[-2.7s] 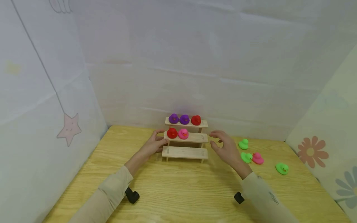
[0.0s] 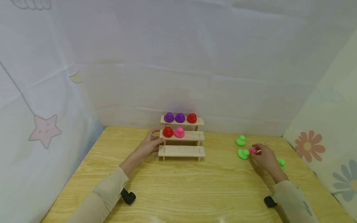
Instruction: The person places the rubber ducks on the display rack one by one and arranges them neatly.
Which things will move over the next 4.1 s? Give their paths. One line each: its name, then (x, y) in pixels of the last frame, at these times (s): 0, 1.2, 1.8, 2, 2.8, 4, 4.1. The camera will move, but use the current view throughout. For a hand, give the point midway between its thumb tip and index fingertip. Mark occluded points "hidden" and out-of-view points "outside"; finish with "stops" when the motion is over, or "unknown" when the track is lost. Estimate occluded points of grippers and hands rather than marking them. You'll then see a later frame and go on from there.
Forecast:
pink rubber duck: (253, 152) (247, 145) (225, 140) (218, 139) (194, 133) stops
right hand: (247, 151) (242, 144) (221, 140) (213, 139) (191, 133) (195, 133) (198, 135)

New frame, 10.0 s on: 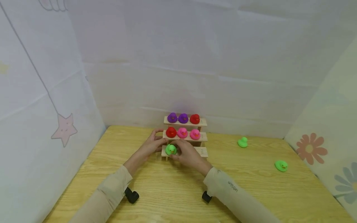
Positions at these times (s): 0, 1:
right hand: (165, 151) (183, 152)

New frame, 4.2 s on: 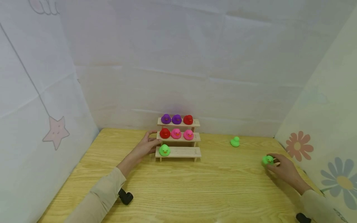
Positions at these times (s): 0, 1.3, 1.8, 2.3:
green rubber duck: (268, 160) (227, 151) (209, 149) (190, 150)
right hand: (262, 160) (222, 151) (203, 151) (184, 152)

